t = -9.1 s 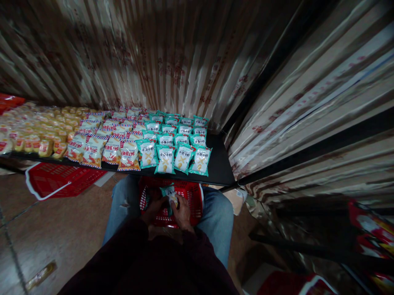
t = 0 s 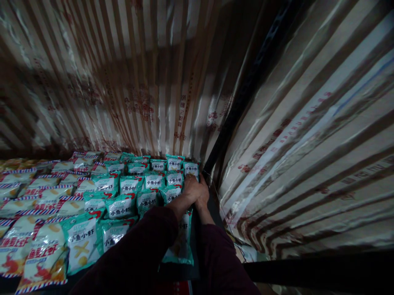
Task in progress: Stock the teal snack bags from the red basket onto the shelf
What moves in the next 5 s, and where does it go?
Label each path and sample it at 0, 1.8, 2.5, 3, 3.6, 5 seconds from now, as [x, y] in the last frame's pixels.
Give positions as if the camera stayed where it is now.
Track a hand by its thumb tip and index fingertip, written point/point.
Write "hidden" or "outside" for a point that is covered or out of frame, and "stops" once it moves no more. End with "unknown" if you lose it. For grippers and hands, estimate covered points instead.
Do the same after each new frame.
left hand: [199, 183]/[198, 179] [181, 169]/[178, 166] [183, 169]/[180, 163] [182, 200]/[179, 186] [176, 267]/[174, 241] [186, 223]/[169, 207]
right hand: [194, 183]/[198, 174] [198, 177]/[202, 172] [200, 178]/[204, 173] [202, 186]/[201, 180] [193, 221]/[194, 207] [193, 199]/[188, 191]

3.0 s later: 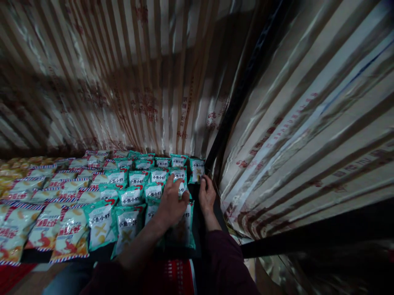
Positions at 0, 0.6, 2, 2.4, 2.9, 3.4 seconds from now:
teal snack bag: [182, 227] [182, 227] [188, 220] [190, 222] [183, 221] [183, 221]
left hand: [185, 190]/[182, 178] [180, 244]/[179, 223] [189, 210]/[174, 198] [187, 202]/[173, 190] [184, 188]/[172, 182] unknown
right hand: [204, 180]/[203, 175] [195, 209]/[196, 198] [195, 191]/[190, 185] [197, 188]/[189, 183] [200, 184]/[191, 179] [201, 184]/[191, 180]

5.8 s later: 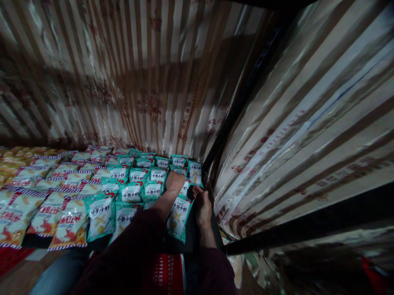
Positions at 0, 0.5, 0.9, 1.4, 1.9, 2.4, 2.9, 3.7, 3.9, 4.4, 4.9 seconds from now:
teal snack bag: [179, 218] [179, 218] [179, 218] [179, 218] [179, 218] [179, 218] [177, 214] [176, 206] [178, 204] [178, 207] [183, 190]
teal snack bag: [124, 221] [124, 221] [124, 221] [124, 221] [124, 222] [122, 230] stops
right hand: [207, 191]/[196, 187] [209, 212]/[199, 204] [179, 231]/[171, 219] [157, 239]/[157, 223] [156, 231]/[158, 215] [161, 223]/[163, 208] [178, 227]/[182, 213] [182, 209]/[189, 198] [181, 207]/[188, 197] [186, 204]/[191, 194] [158, 172]/[158, 166]

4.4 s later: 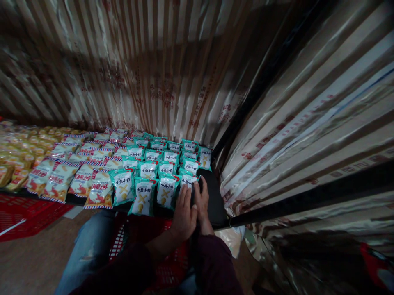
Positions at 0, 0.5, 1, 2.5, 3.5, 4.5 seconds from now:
left hand: [193, 204]/[191, 188] [165, 156]/[166, 148] [160, 150]/[160, 146] [154, 147]/[150, 142] [150, 144]/[148, 142] [137, 146]/[138, 145]
right hand: [196, 182]/[201, 175] [171, 154]/[171, 148] [161, 149]/[161, 145] [159, 148]/[163, 144] [154, 145]/[157, 142] [147, 149]/[149, 147]

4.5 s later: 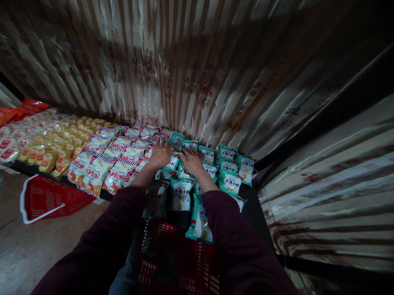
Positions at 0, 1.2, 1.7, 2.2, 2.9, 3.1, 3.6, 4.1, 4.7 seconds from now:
left hand: [172, 150]/[171, 147] [178, 161]/[175, 155] [189, 179]/[186, 171] [194, 189]/[191, 178] [167, 187]/[165, 177] [164, 191]/[163, 182] [175, 194]/[174, 185] [175, 212]/[172, 195] [175, 202]/[172, 187]
right hand: [181, 154]/[182, 151] [184, 157]/[184, 154] [200, 175]/[199, 168] [198, 182]/[197, 174] [180, 183]/[180, 174] [173, 184]/[172, 176] [178, 186]/[176, 179] [186, 220]/[189, 203] [182, 202]/[185, 189]

